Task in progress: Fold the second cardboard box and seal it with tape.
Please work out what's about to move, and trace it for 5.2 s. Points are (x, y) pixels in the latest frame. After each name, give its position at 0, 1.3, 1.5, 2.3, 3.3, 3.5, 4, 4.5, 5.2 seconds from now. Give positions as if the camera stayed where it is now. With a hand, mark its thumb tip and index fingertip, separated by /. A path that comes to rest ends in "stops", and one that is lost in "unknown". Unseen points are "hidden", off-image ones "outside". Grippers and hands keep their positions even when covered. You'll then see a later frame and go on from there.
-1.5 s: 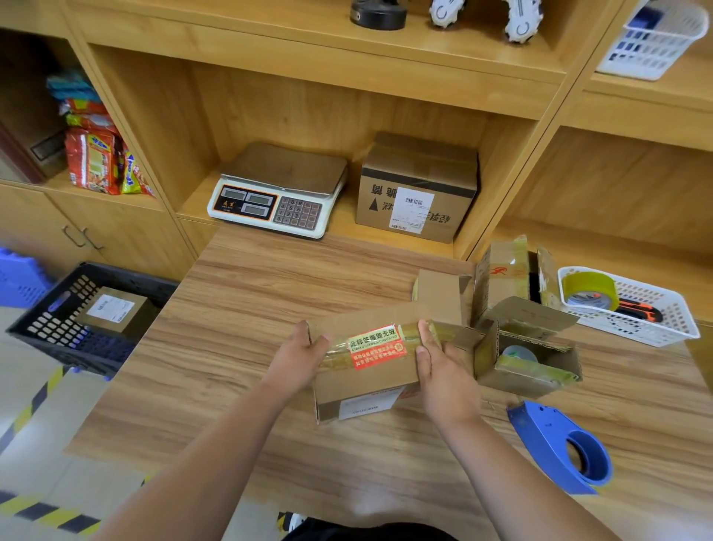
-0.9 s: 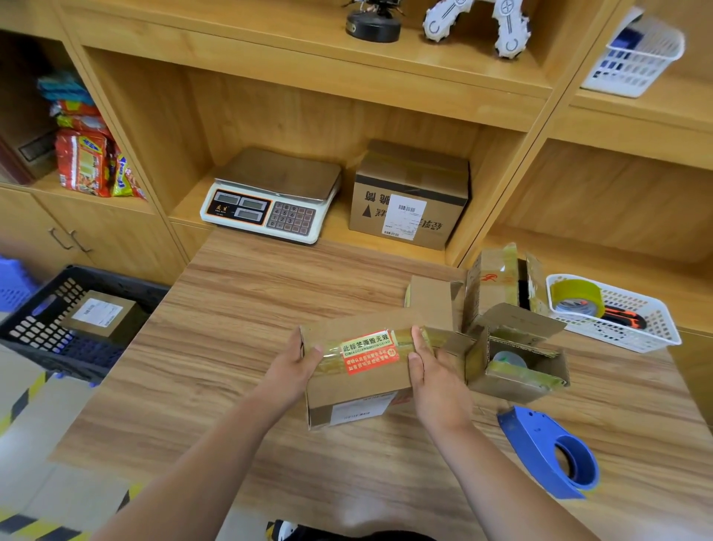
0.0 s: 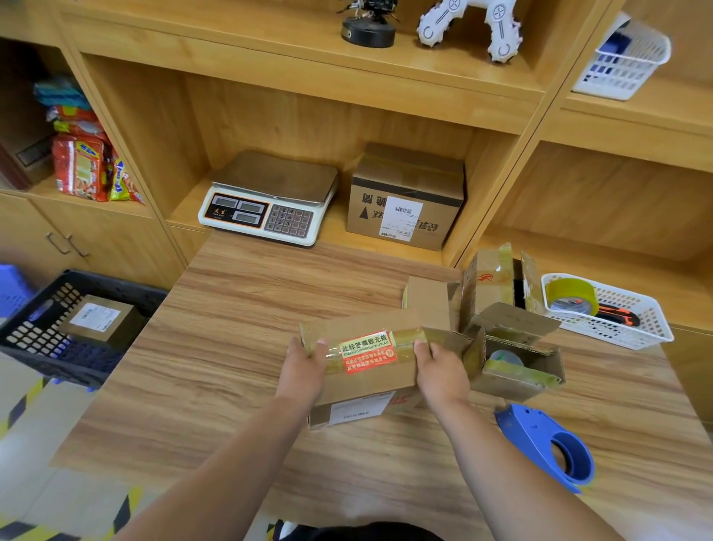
taped cardboard box with red sticker and shipping label: (363, 367) (326, 344) (322, 347) (310, 335) (318, 334) (319, 334) (316, 342) (311, 352) (310, 356)
left hand: (319, 338)/(308, 341) (279, 346)/(272, 343) (276, 356)/(243, 334) (309, 350)/(294, 278) (328, 329)/(345, 257) (335, 314)/(348, 262) (339, 284)/(342, 270) (321, 280)/(325, 274) (320, 324)/(326, 281)
right hand: (422, 337)/(418, 358) (376, 299)/(370, 298) (337, 292)/(340, 265) (308, 348)/(345, 279) (316, 331)/(361, 261) (316, 325)/(354, 262) (327, 302)/(347, 278) (312, 314)/(336, 283) (332, 291)/(331, 292)

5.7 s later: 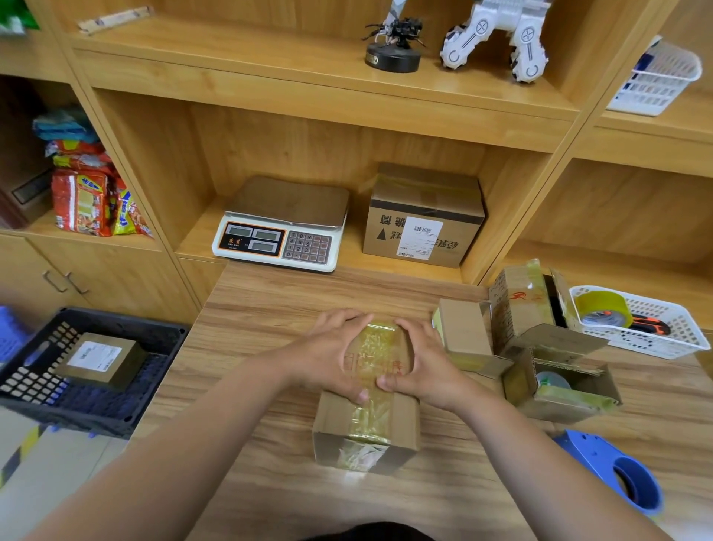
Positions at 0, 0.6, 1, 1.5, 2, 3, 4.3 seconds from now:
taped cardboard box with red sticker and shipping label: (369, 399) (370, 396) (371, 399) (371, 398) (371, 399) (366, 400) (374, 344)
left hand: (368, 401)/(372, 309) (375, 346)/(377, 316) (368, 322)/(376, 318) (373, 322)/(375, 323) (380, 320)/(379, 322) (370, 316)/(372, 325) (367, 352)/(371, 354)
right hand: (372, 381)/(393, 316) (384, 337)/(391, 330) (375, 327)/(390, 331) (390, 329)/(392, 333) (382, 325)/(386, 334) (351, 423)/(382, 322) (381, 367)/(396, 340)

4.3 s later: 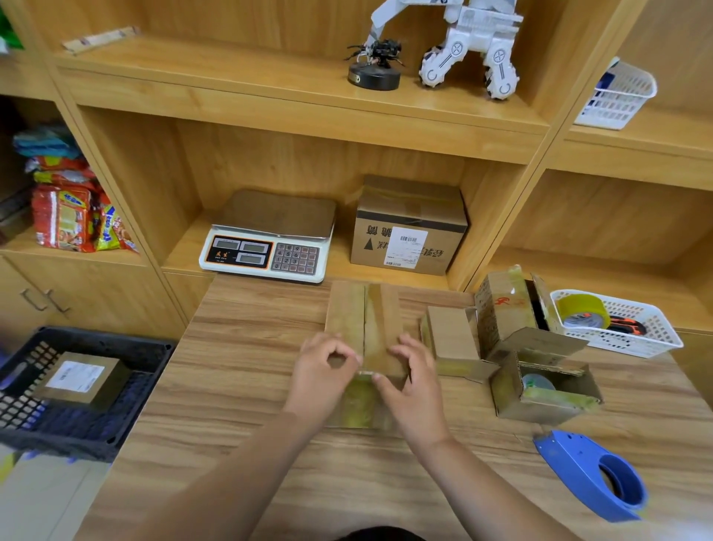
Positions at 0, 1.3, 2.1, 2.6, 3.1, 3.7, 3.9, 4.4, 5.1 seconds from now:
taped cardboard box with red sticker and shipping label: (363, 351) (356, 348) (359, 342) (358, 344) (357, 363) (332, 407) (329, 425) (347, 450) (354, 474)
left hand: (356, 360)/(360, 362) (362, 356)/(354, 280) (361, 298)/(360, 280) (356, 283)/(360, 283) (354, 296)/(352, 289) (260, 388)/(277, 387) (293, 418)/(242, 414) (279, 484)/(254, 458) (297, 530)/(261, 495)
right hand: (371, 375)/(385, 347) (351, 373)/(384, 293) (357, 309)/(370, 281) (361, 285)/(379, 294) (359, 303)/(361, 301) (378, 331)/(387, 351) (379, 368)/(393, 387) (401, 410)/(398, 427) (389, 454)/(385, 426)

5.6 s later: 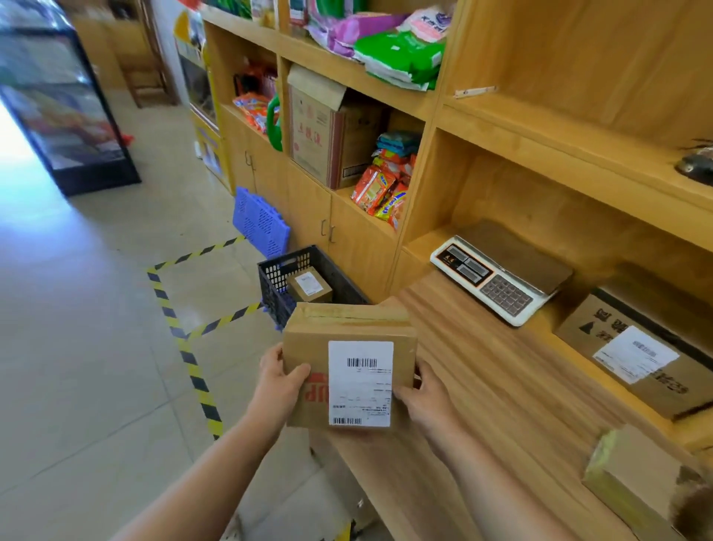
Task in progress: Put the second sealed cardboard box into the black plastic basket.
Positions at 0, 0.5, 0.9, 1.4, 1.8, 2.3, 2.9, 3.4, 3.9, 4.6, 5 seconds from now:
taped cardboard box with red sticker and shipping label: (349, 367) (202, 293) (210, 263) (244, 217) (268, 214) (286, 231) (304, 265) stops
left hand: (303, 360)/(291, 343) (153, 283)/(140, 269) (169, 252)/(166, 236) (219, 200)/(215, 193) (250, 196)/(253, 195) (272, 217)/(278, 217) (294, 257)/(300, 252) (290, 269)/(302, 254) (288, 257)/(302, 247) (294, 186)/(306, 187) (291, 172)/(300, 176)
right hand: (382, 384)/(397, 354) (227, 293)/(246, 280) (235, 262)/(243, 255) (259, 223)/(263, 215) (275, 216)/(280, 214) (286, 234)/(297, 231) (302, 269)/(321, 272) (297, 275)/(322, 273) (299, 265)/(318, 268) (295, 190)/(306, 195) (285, 181)/(295, 188)

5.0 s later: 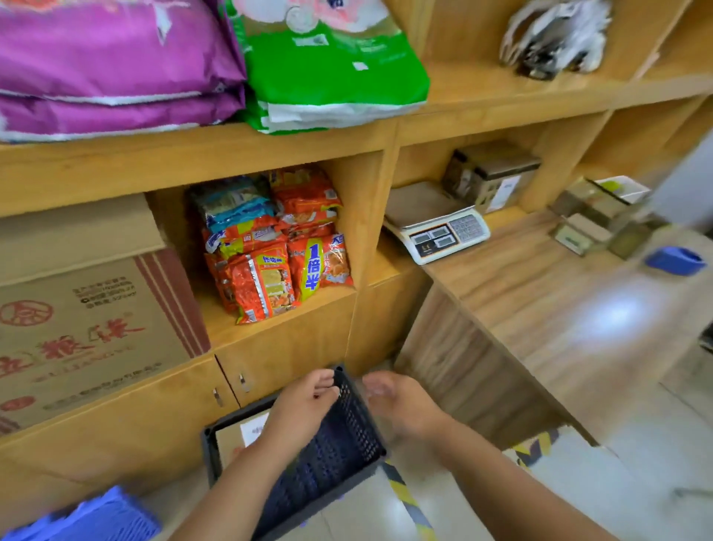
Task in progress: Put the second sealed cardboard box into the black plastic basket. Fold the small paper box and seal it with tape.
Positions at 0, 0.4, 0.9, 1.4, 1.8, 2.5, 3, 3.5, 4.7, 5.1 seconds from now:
small cardboard box holding a green can: (633, 238) (633, 238) (633, 238) (633, 238) (633, 238) (633, 238) (633, 238) (638, 236) (638, 260) (635, 262)
left hand: (337, 384)/(336, 370) (504, 405)/(504, 394) (695, 427)/(689, 416) outside outside (710, 246)/outside (679, 241)/(684, 237) (661, 231)/(651, 232) (654, 255)/(654, 260) (661, 256)/(648, 258)
right hand: (367, 398)/(365, 385) (556, 428)/(544, 409) outside outside outside outside (698, 235)/(688, 234) (688, 223)/(677, 218) (683, 251)/(671, 251) (650, 244)/(640, 243)

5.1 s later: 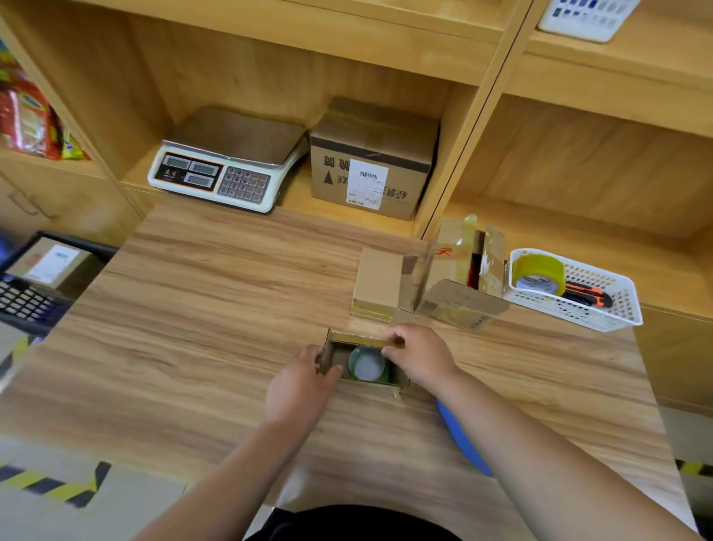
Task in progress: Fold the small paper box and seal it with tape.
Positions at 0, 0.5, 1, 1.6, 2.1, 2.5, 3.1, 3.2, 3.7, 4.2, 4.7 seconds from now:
small cardboard box holding a green can: (363, 363) (367, 353) (368, 361) (367, 360) (367, 360) (366, 357) (378, 364) (383, 366) (382, 384) stops
blue tape dispenser: (462, 440) (462, 440) (462, 440) (462, 440) (462, 440) (462, 440) (478, 427) (477, 425) (474, 379) (472, 371) (466, 371)
left hand: (336, 362)/(324, 352) (342, 374)/(351, 356) (344, 363)/(345, 361) (340, 359)/(340, 329) (340, 357)/(339, 334) (339, 357)/(339, 331) (362, 357)/(363, 326) (377, 355)/(379, 324) (423, 344)/(437, 304) (433, 333)/(444, 334) (423, 323)/(430, 333)
right hand: (382, 347)/(381, 338) (384, 324)/(385, 327) (394, 335)/(389, 325) (403, 379)/(386, 344) (391, 368)/(385, 345) (434, 375)/(427, 360) (468, 453)/(484, 440) (479, 440)/(486, 428) (484, 413)/(493, 405) (487, 406)/(491, 398) (495, 398)/(494, 376)

